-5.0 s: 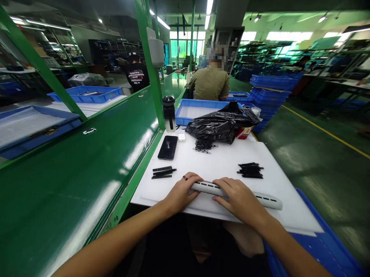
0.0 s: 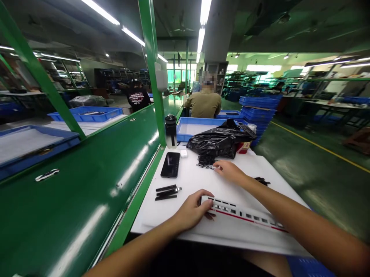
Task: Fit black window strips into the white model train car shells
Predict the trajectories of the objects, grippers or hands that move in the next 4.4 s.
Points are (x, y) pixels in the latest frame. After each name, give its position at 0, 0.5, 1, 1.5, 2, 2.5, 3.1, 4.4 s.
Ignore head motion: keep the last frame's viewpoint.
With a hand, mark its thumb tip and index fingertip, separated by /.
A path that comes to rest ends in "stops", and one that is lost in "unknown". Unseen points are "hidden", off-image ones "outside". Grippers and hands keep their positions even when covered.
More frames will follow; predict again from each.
thin black window frame: (210, 167) (215, 167) (222, 196) (217, 203) (216, 204) (218, 206) (216, 207) (220, 215)
left hand: (214, 201)/(213, 199) (211, 199)/(213, 197) (208, 191)/(211, 193) (205, 191)/(211, 193) (206, 192)/(211, 193) (211, 201)/(210, 195) (210, 201)/(211, 196) (213, 210)/(215, 200)
right hand: (214, 169)/(213, 168) (220, 170)/(220, 173) (234, 198)/(232, 201) (228, 206)/(230, 208) (228, 206)/(230, 209) (227, 209)/(227, 206) (222, 206)/(221, 199) (230, 215)/(227, 204)

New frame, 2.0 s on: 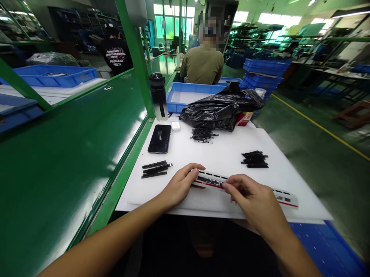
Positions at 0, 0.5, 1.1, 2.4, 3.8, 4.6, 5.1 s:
white model train car shell: (244, 189) (243, 189) (244, 190) (245, 193) (236, 185) (237, 183) (241, 182)
thin black window frame: (210, 181) (212, 183) (210, 184) (214, 191) hidden hidden hidden
thin black window frame: hidden hidden hidden hidden hidden (209, 138) (215, 178)
left hand: (199, 169)/(205, 170) (205, 178)/(204, 171) (204, 178)/(205, 172) (206, 188)/(209, 177) (209, 180)/(207, 173) (205, 174)/(206, 171) (202, 169)/(206, 179)
right hand: (224, 183)/(225, 186) (223, 186)/(222, 183) (217, 183)/(215, 176) (225, 191)/(222, 179) (216, 149)/(212, 147) (217, 140)/(215, 142) (228, 174)/(229, 176)

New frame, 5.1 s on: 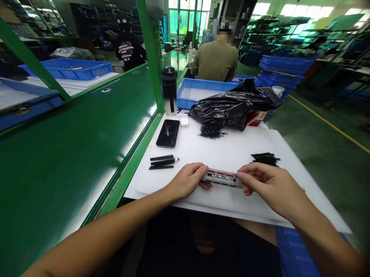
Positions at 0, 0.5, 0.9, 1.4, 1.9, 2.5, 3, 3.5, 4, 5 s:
white model train car shell: (250, 182) (252, 184) (252, 184) (252, 186) (252, 188) (253, 189) (252, 187) (251, 187) (254, 188) (246, 186)
thin black window frame: (223, 175) (221, 177) (222, 178) (220, 183) (220, 182) (222, 182) (220, 182) (220, 180) (221, 181) hidden
left hand: (210, 165)/(213, 176) (211, 166)/(212, 177) (214, 176)/(212, 178) (214, 182)/(211, 179) (216, 175)/(213, 178) (213, 179)/(212, 177) (206, 179)/(213, 175) (206, 176)/(211, 179) (205, 177)/(210, 179) (216, 182)/(216, 174)
right hand: (236, 173)/(237, 176) (235, 178)/(236, 178) (231, 179)/(232, 179) (228, 182)/(234, 184) (228, 191)/(219, 182) (235, 192)/(224, 182) (236, 192)/(232, 182) (235, 191)/(230, 183) (236, 191)/(232, 183) (186, 156)/(183, 155)

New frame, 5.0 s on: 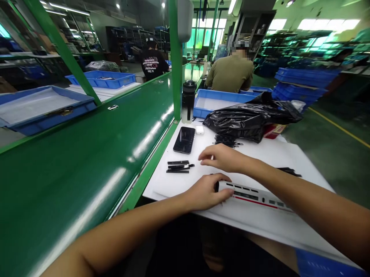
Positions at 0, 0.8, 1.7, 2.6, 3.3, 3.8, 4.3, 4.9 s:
white model train car shell: (266, 199) (263, 199) (270, 195) (271, 199) (273, 200) stops
thin black window frame: (246, 195) (246, 196) (240, 189) hidden hidden hidden hidden hidden
black window strip: hidden (183, 163) (243, 180) (238, 189) (239, 193) (243, 200) stops
left hand: (233, 191)/(233, 183) (234, 192)/(233, 183) (227, 178)/(232, 179) (228, 186)/(230, 179) (229, 188)/(231, 180) (233, 196)/(236, 186) (233, 196)/(236, 186) (226, 196)/(236, 185)
right hand: (203, 162)/(199, 161) (193, 165)/(191, 167) (259, 189)/(255, 184) (251, 196)/(246, 192) (251, 198)/(244, 183) (252, 202)/(246, 188) (254, 202)/(245, 189) (256, 203)/(247, 188)

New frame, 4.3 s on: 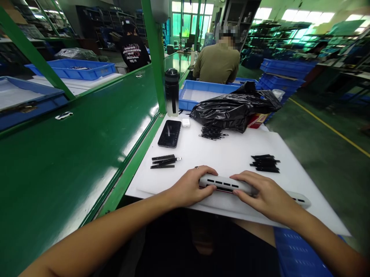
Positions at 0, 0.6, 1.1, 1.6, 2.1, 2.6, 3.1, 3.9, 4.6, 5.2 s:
white model train car shell: (253, 190) (253, 189) (258, 195) (257, 196) (256, 196) (256, 197) (256, 197) (251, 186) (245, 186) (246, 188)
black window strip: hidden hidden hidden hidden hidden hidden hidden hidden (262, 157) (215, 180)
left hand: (216, 187)/(219, 177) (210, 187)/(220, 175) (215, 194)/(223, 179) (218, 195)/(222, 181) (219, 196)/(222, 183) (218, 197)/(222, 184) (215, 196)/(223, 184) (212, 179)/(214, 166) (212, 176)/(215, 177) (210, 170)/(216, 177)
right hand: (236, 190)/(229, 179) (238, 191)/(230, 177) (228, 192)/(222, 180) (233, 195)/(226, 183) (237, 198)/(228, 185) (235, 200)/(228, 186) (235, 198)/(227, 186) (231, 190)/(232, 177) (269, 158)/(267, 158) (229, 187)/(224, 187)

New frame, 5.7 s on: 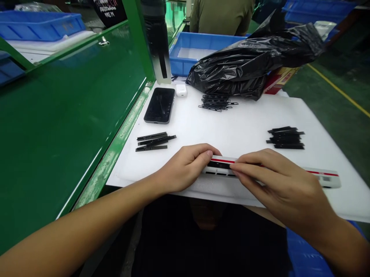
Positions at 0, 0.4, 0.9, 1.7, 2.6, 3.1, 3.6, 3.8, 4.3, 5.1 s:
white model train car shell: (271, 172) (272, 172) (271, 176) (281, 183) (275, 182) (279, 184) (280, 184) (281, 182) (269, 181) (278, 181)
black window strip: (220, 165) (219, 165) (222, 167) (231, 178) (233, 182) hidden hidden hidden (228, 176) hidden
left hand: (214, 151)/(223, 158) (213, 153)/(223, 159) (216, 165)/(224, 163) (213, 179)/(235, 171) (221, 181)/(228, 180) (223, 186)/(227, 185) (224, 186)/(228, 185) (225, 186)/(227, 183) (223, 171)/(228, 155) (221, 180)/(230, 162)
right hand: (241, 173)/(232, 169) (241, 175)/(232, 169) (240, 179)/(229, 171) (251, 181)/(248, 179) (248, 186)/(240, 182) (245, 186)/(242, 188) (251, 190)/(242, 187) (250, 189)/(241, 184) (248, 188)/(236, 178) (238, 183)/(235, 165)

